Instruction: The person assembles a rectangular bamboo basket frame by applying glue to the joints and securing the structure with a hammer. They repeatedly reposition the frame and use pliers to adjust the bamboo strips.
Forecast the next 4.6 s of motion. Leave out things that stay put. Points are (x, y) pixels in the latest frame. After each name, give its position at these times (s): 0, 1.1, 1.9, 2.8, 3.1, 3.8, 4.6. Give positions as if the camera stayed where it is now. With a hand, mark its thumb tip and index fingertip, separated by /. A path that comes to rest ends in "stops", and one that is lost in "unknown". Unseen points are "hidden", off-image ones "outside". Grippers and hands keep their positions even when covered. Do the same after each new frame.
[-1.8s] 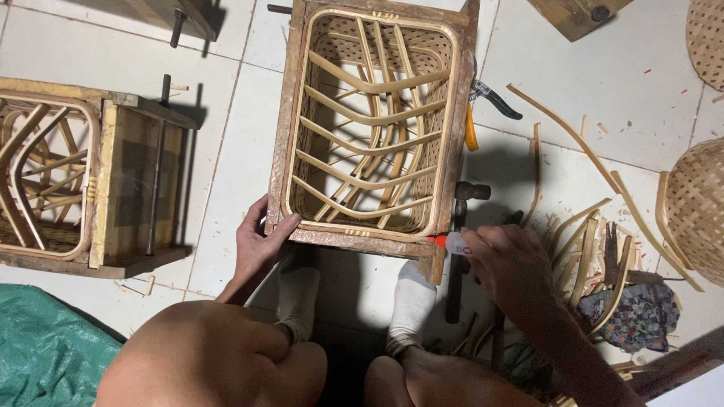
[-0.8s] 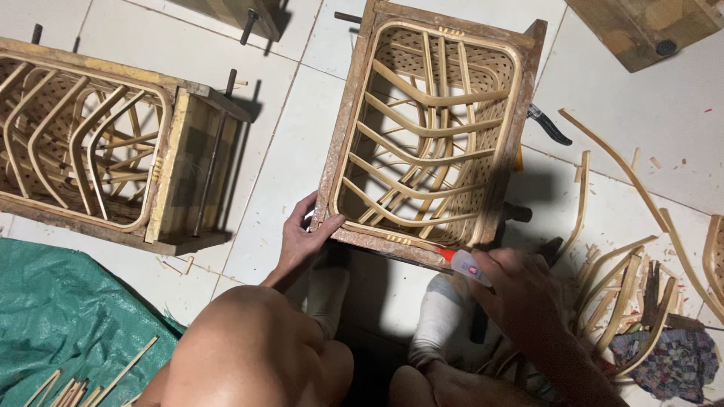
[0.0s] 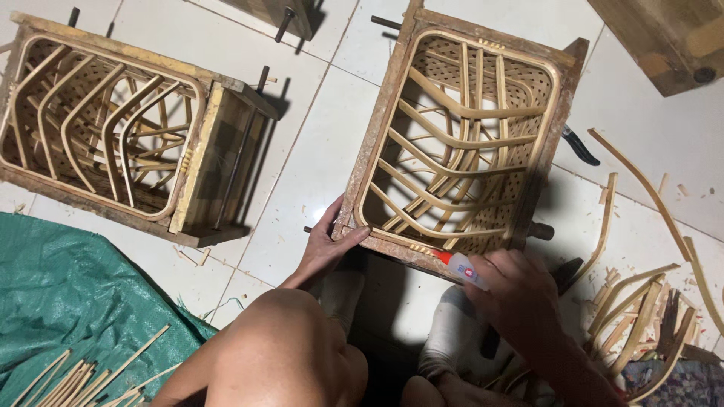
glue bottle with red nozzle: (462, 267) (444, 228) (384, 152) (403, 103) (415, 67) outside outside
left hand: (366, 232)/(346, 194) (359, 221)/(349, 198) (364, 216)/(350, 192) (361, 218)/(347, 193) (360, 218)/(346, 193) stops
right hand: (467, 288)/(473, 262) (451, 241)/(447, 224) (401, 148)/(384, 134) (408, 98)/(407, 85) (425, 49)/(419, 41) (459, 15)/outside outside

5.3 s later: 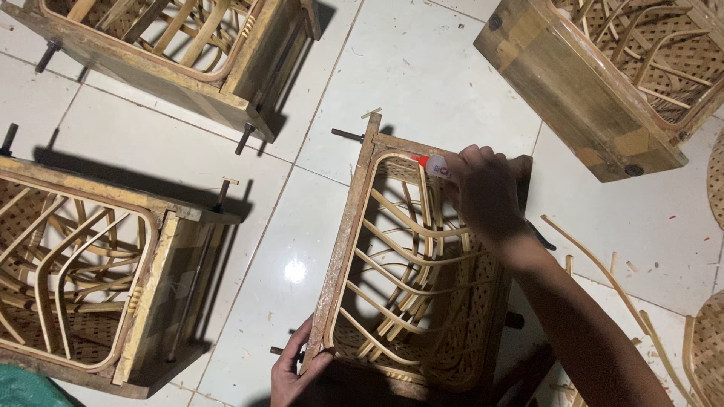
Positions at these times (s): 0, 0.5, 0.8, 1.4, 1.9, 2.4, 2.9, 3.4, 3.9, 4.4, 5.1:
glue bottle with red nozzle: (437, 167) (470, 171) (502, 175) (526, 179) (580, 246) (566, 289) (556, 285) stops
red-handled pliers: (526, 374) (526, 374) (526, 374) (526, 374) (526, 374) (526, 374) (526, 374) (526, 374) (526, 374) (526, 374) (539, 343)
brown wooden mould with bamboo basket: (416, 267) (415, 261) (417, 260) (409, 257) (407, 244) (408, 234) (413, 230) (428, 240) (422, 229) (406, 215) (428, 237)
left hand: (328, 355)/(312, 321) (326, 353)/(311, 319) (325, 353)/(309, 319) (318, 347)/(304, 318) (320, 333)/(306, 307) (321, 313)/(310, 293) (329, 306)/(315, 288) (340, 308)/(325, 286) (335, 309)/(323, 288) (324, 307)/(312, 291) (342, 304)/(326, 284)
right hand: (443, 182)/(448, 163) (475, 193)/(483, 170) (509, 198)/(515, 169) (532, 197)/(538, 175) (569, 259)/(567, 253) (547, 282)/(562, 281) (506, 319)/(524, 313) (491, 319)/(509, 312) (510, 327)/(522, 314) (525, 319)/(530, 311) (514, 339)/(546, 342)

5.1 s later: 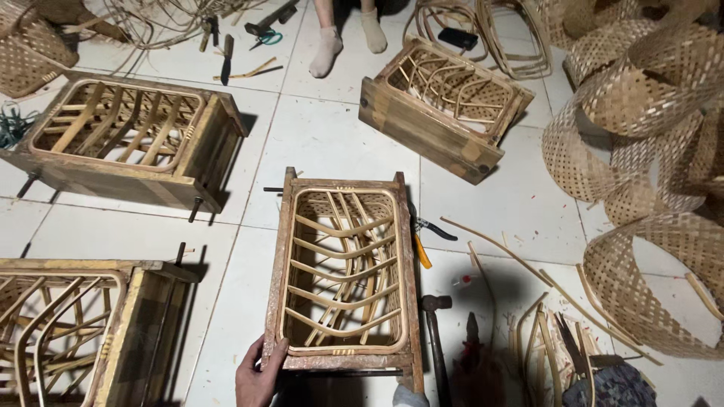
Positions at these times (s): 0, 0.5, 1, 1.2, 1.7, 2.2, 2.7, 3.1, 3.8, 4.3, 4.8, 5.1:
glue bottle with red nozzle: (462, 282) (462, 282) (462, 282) (462, 282) (462, 282) (462, 282) (462, 282) (462, 282) (462, 282) (462, 282) (466, 311) (407, 377)
red-handled pliers: (471, 345) (474, 342) (436, 312) (349, 309) (279, 318) (277, 314) (267, 316) (273, 318) (482, 388) (462, 367) stops
brown wooden mould with bamboo basket: (345, 271) (339, 262) (347, 252) (353, 251) (336, 274) (341, 272) (338, 271) (337, 272) (330, 277) stops
left hand: (283, 344)/(270, 335) (281, 335)/(267, 331) (280, 332)/(274, 319) (285, 337)/(273, 315) (281, 363)/(264, 348) (289, 360)/(267, 349) (289, 360)/(265, 350) (285, 362)/(265, 347) (286, 399)/(293, 360) (296, 396)/(292, 359) (287, 402)/(292, 366) (298, 399)/(294, 363)
right hand: (455, 352)/(483, 347) (471, 350)/(475, 360) (466, 356)/(455, 333) (404, 338)/(385, 324) (330, 348)/(329, 338) (330, 339)/(331, 332) (324, 339)/(331, 337) (324, 337)/(328, 336) outside (455, 327)/(476, 309) (453, 315)/(464, 309) (406, 397)/(405, 396)

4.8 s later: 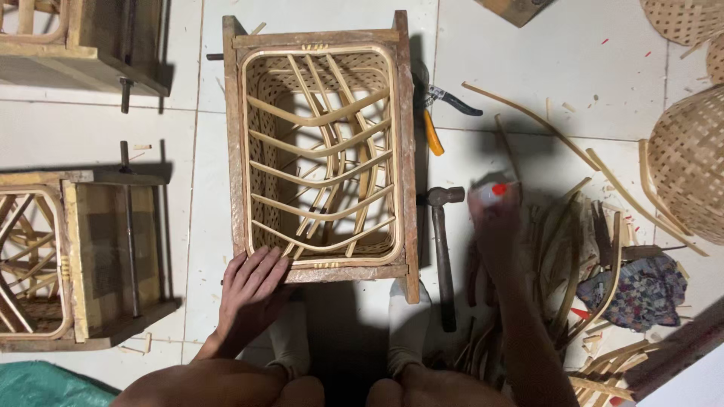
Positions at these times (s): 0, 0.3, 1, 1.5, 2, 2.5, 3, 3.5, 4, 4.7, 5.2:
glue bottle with red nozzle: (492, 194) (411, 271) (411, 269) (413, 244) (411, 242) (414, 211) (415, 192) (413, 186) (313, 158) (235, 158) (242, 104)
brown wooden mould with bamboo basket: (321, 156) (320, 153) (318, 154) (320, 154) (320, 152) (324, 158) (324, 158) (325, 157) (330, 168) (319, 161) (319, 165)
left hand: (283, 288)/(282, 260) (294, 287)/(282, 260) (295, 290)/(281, 263) (295, 290)/(282, 261) (295, 291)/(281, 259) (274, 282)/(233, 246) (270, 281)/(229, 246) (260, 271)/(223, 242) (238, 241)/(239, 221) (237, 237)/(233, 218) (244, 244)/(236, 222)
right hand: (473, 198)/(488, 190) (409, 286)/(408, 283) (410, 272)/(408, 282) (412, 248)/(411, 258) (411, 246)/(407, 249) (412, 215)/(412, 227) (415, 194)/(413, 203) (413, 188)/(410, 199) (332, 162)/(325, 145) (249, 150)/(230, 145) (249, 91)/(239, 88)

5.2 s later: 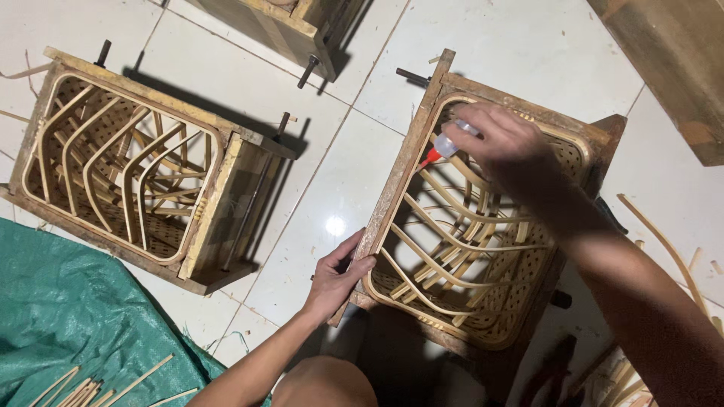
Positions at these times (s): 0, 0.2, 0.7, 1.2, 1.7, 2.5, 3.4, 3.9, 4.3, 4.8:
glue bottle with red nozzle: (448, 142) (445, 142) (489, 99) (472, 101) (522, 91) (624, 152) (592, 145) (635, 229) (593, 258) (592, 241)
brown wooden mould with bamboo basket: (475, 218) (471, 216) (482, 218) (478, 220) (470, 220) (489, 225) (504, 226) (517, 226) (525, 241) (525, 239)
left hand: (372, 261)/(365, 232) (373, 264)/(364, 231) (375, 299)/(353, 246) (364, 302)/(349, 263) (363, 298)/(350, 262) (336, 282)/(331, 261) (345, 284)/(339, 261) (344, 277)/(338, 257) stops
right hand: (460, 132)/(452, 125) (461, 129)/(451, 124) (493, 96)/(488, 86) (491, 95)/(477, 82) (535, 88)/(536, 77) (614, 169)/(636, 148) (589, 166)/(606, 144) (621, 245)/(608, 238) (591, 260)/(569, 261) (592, 242)/(572, 245)

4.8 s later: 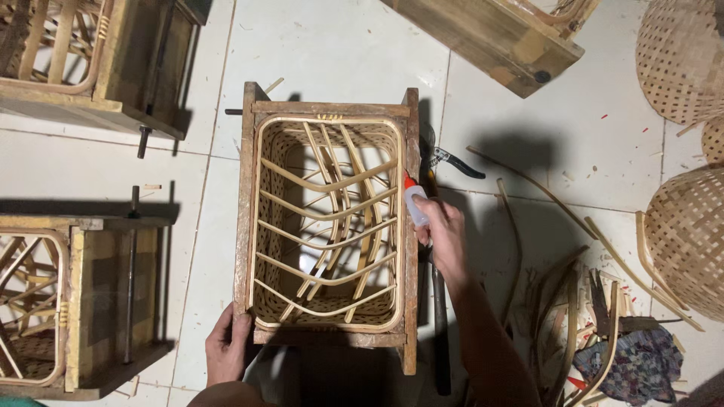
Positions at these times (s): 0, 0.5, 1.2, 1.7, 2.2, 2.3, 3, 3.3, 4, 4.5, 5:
glue bottle with red nozzle: (415, 200) (413, 245) (413, 305) (412, 317) (504, 287) (507, 271) (524, 240) stops
brown wooden mould with bamboo basket: (328, 222) (320, 216) (304, 242) (308, 239) (277, 258) (277, 258) (277, 258) (304, 258) (296, 239) (278, 199) (279, 172)
yellowish wooden mould with bamboo basket: (54, 305) (54, 305) (54, 305) (54, 305) (54, 305) (54, 305) outside outside outside outside outside
left hand: (245, 316)/(237, 303) (245, 312)/(239, 301) (241, 317)/(240, 298) (242, 310)/(239, 291) (196, 324)/(213, 307) (187, 344)/(196, 328) (23, 354)/(41, 343) (48, 295)/(35, 328) outside (183, 275)/(199, 257) (227, 276)/(224, 264)
right hand: (421, 201)/(416, 210) (423, 246)/(414, 261) (423, 306)/(418, 320) (419, 319)/(417, 325) (495, 294)/(515, 295) (495, 277)/(514, 276) (491, 273)/(501, 271) (449, 264)/(441, 261) (455, 253)/(429, 249) (372, 251)/(363, 230) (398, 178)/(398, 165)

